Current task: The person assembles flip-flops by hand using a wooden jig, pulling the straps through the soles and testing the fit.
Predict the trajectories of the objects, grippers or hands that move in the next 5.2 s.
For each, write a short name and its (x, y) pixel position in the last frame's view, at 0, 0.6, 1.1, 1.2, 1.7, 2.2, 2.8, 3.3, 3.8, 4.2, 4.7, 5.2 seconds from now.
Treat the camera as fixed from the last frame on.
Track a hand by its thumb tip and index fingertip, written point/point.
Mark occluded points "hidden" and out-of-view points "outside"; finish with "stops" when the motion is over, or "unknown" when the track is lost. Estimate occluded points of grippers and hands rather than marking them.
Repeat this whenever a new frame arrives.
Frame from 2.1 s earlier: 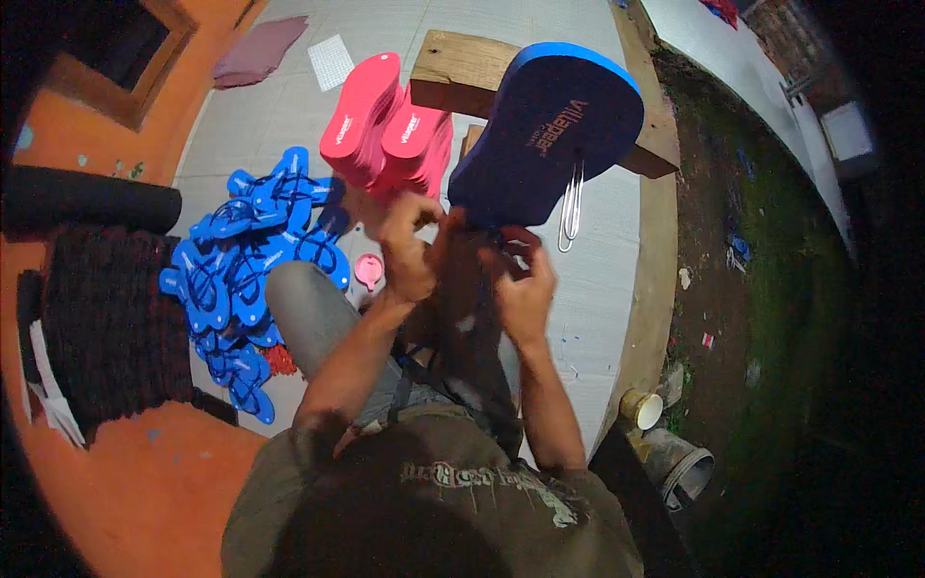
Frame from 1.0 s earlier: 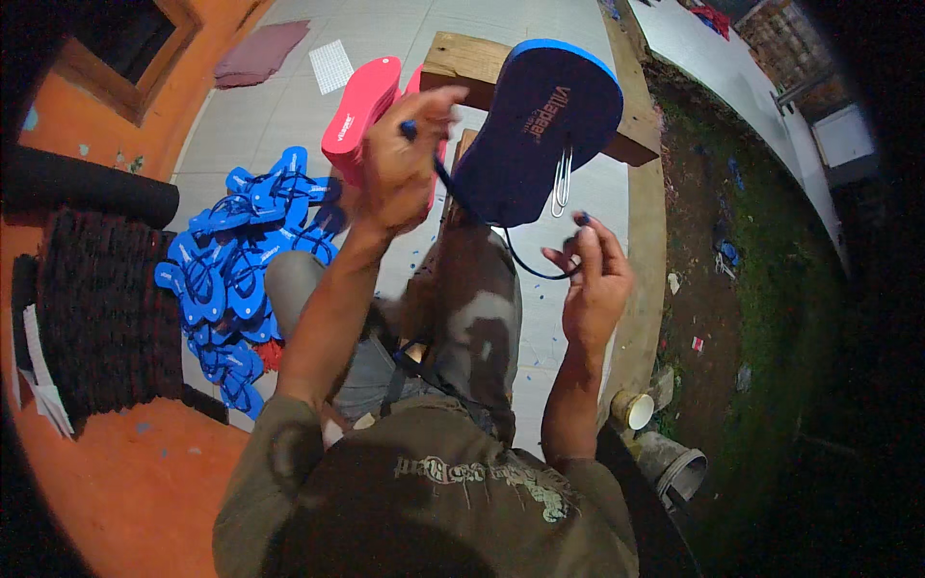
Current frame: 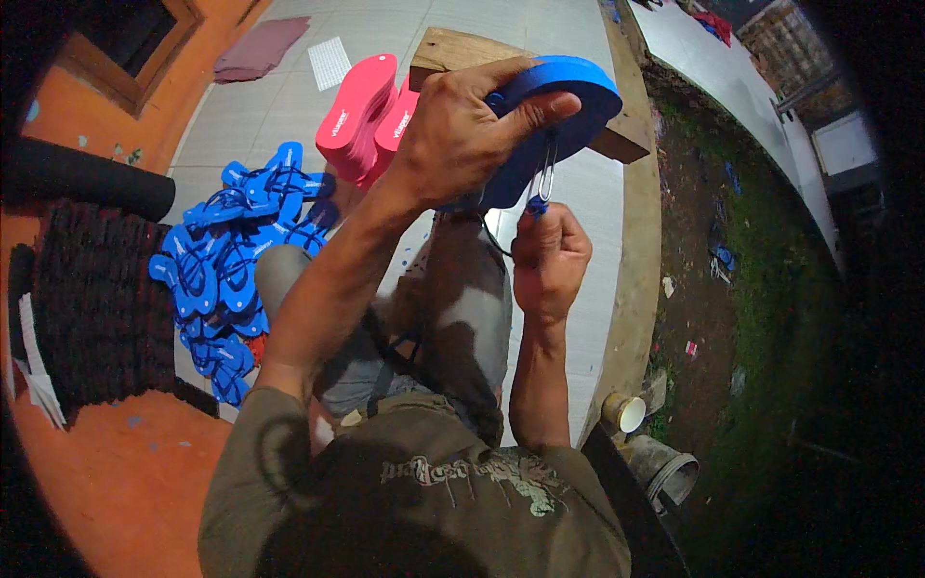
blue flip-flop: (538, 127) (515, 158) (535, 296) (535, 289) (552, 269) (569, 152) (579, 150) (580, 152) (567, 212) (506, 335) (457, 263) (344, 260)
left hand: (578, 107)/(551, 91) (526, 101)/(520, 107) (498, 304)/(492, 270) (501, 295)/(506, 260) (509, 243)/(513, 216) (427, 225)/(421, 207) (544, 249)/(519, 216) (533, 195)/(500, 233) (543, 139)/(526, 131) (480, 338)/(482, 301) (375, 281)/(378, 261) (321, 244)/(308, 237)
right hand: (542, 211)/(517, 217) (574, 137)/(561, 128) (524, 320)/(545, 287) (531, 307)/(554, 277) (551, 257)/(564, 233) (564, 155)/(594, 132) (572, 154)/(597, 132) (568, 162)/(587, 130) (560, 192)/(573, 168) (507, 347)/(524, 320) (536, 261)/(513, 248) (430, 304)/(446, 289)

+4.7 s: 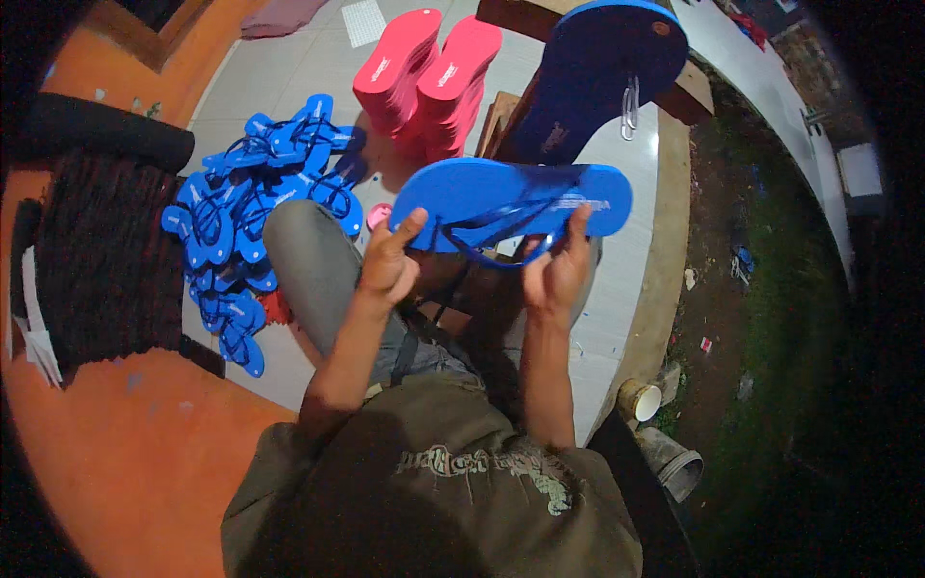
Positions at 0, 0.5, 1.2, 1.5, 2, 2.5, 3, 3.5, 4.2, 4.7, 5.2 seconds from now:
blue flip-flop: (512, 205) (378, 206) (418, 242) (440, 262) stops
blue flip-flop: (596, 79) (596, 79) (596, 79) (597, 69) (597, 67) (602, 72) (598, 128) (544, 188) (566, 210) (596, 180) (613, 60)
blue flip-flop strap: hidden (426, 291) (505, 207) (604, 133) (612, 145) (606, 142) (582, 213) (560, 269) (587, 190) (608, 116) (490, 211)
left hand: (416, 222)/(419, 203) (354, 187)/(339, 180) (506, 192)/(505, 185) (590, 138)/(586, 129) (598, 133)/(593, 131) (596, 136)/(591, 132) (617, 125)/(595, 84) (519, 321)/(511, 300) (546, 203)/(551, 164) (600, 171)/(612, 138) (607, 58)/outside
right hand: (591, 213)/(566, 199) (464, 260)/(480, 247) (514, 233)/(519, 227) (656, 35)/(670, 32) (650, 24)/(639, 30) (652, 25)/(643, 31) (651, 128)/(624, 116) (606, 219)/(615, 198) (593, 225)/(595, 183) (659, 199)/(632, 163) (633, 89)/(643, 111)

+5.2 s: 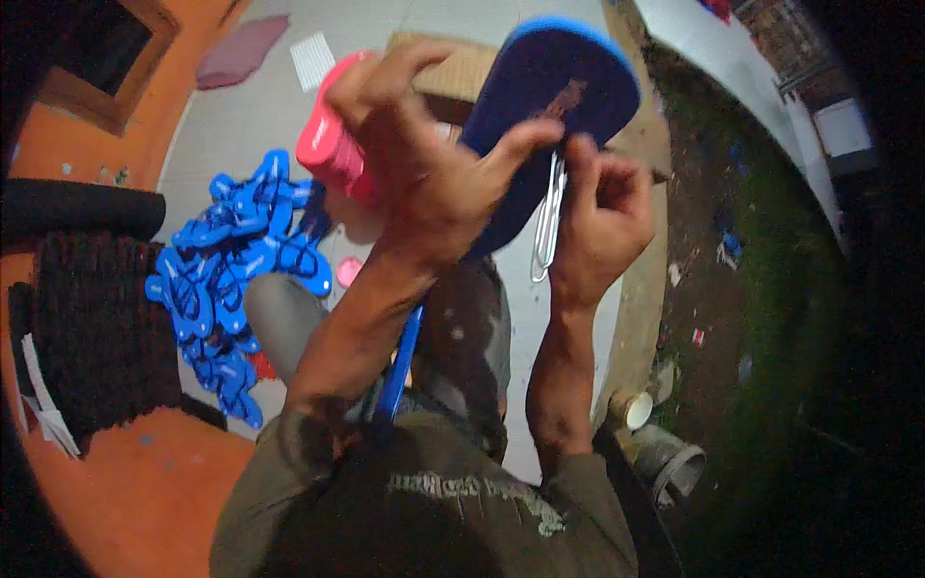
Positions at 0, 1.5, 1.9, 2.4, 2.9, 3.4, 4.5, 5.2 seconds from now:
blue flip-flop: (538, 127) (518, 152) (515, 145) (517, 148) (527, 190) (475, 423) (593, 120) (573, 123)
blue flip-flop strap: (405, 347) (462, 277) (480, 273) (472, 283) (509, 311) hidden (564, 209) (462, 180)
left hand: (525, 139)/(441, 83) (304, 243)/(328, 233) (498, 66)/(485, 33) (600, 59)/(542, 79) (536, 107)/(528, 118) (516, 308)/(506, 250) (544, 93)/(535, 75) (430, 150)/(426, 137)
right hand: (563, 162)/(578, 183) (597, 373)/(591, 324) (593, 246)/(598, 218) (565, 269)/(524, 272) (571, 229)/(555, 224) (527, 319)/(526, 269) (595, 104)/(628, 84) (579, 98)/(605, 70)

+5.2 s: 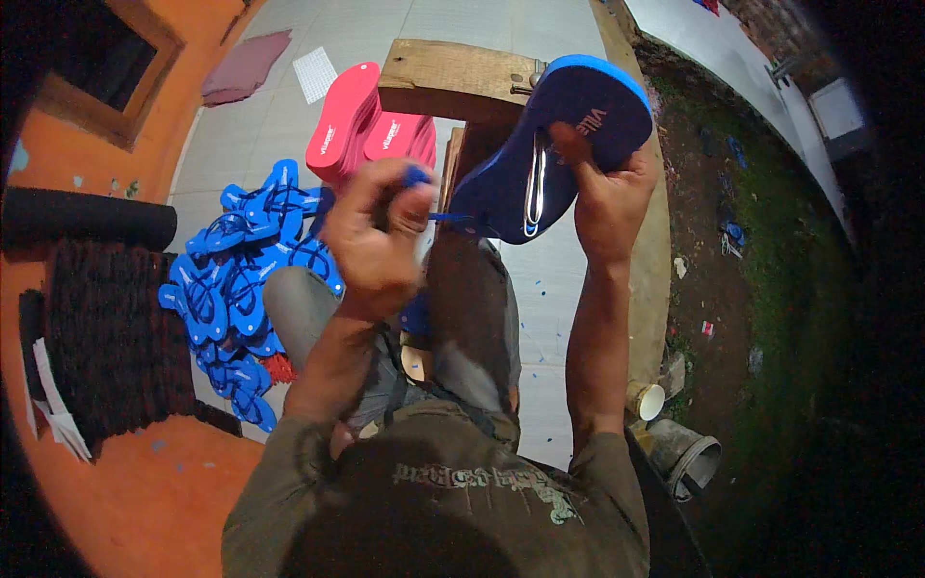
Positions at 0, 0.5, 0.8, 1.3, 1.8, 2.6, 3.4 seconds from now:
blue flip-flop: (416, 315) (416, 315) (416, 315) hidden hidden (469, 322) (501, 387)
blue flip-flop: (556, 147) (564, 146) (565, 146) (557, 159) (520, 305) (304, 257) (451, 350)
blue flip-flop strap: (455, 218) (533, 240) (531, 238) (513, 318) (497, 375) (281, 265) (437, 364)
left hand: (428, 196)/(424, 183) (523, 237)/(483, 239) (515, 188)/(481, 234) (549, 179)/(518, 123) (478, 312)/(476, 281) (216, 283)/(227, 265) (417, 309)/(418, 299)
right hand: (555, 132)/(579, 101) (549, 138)/(563, 109) (553, 158)/(565, 125) (566, 164)/(583, 128) (513, 324)/(520, 307) (427, 306)/(432, 284) (519, 393)/(532, 364)

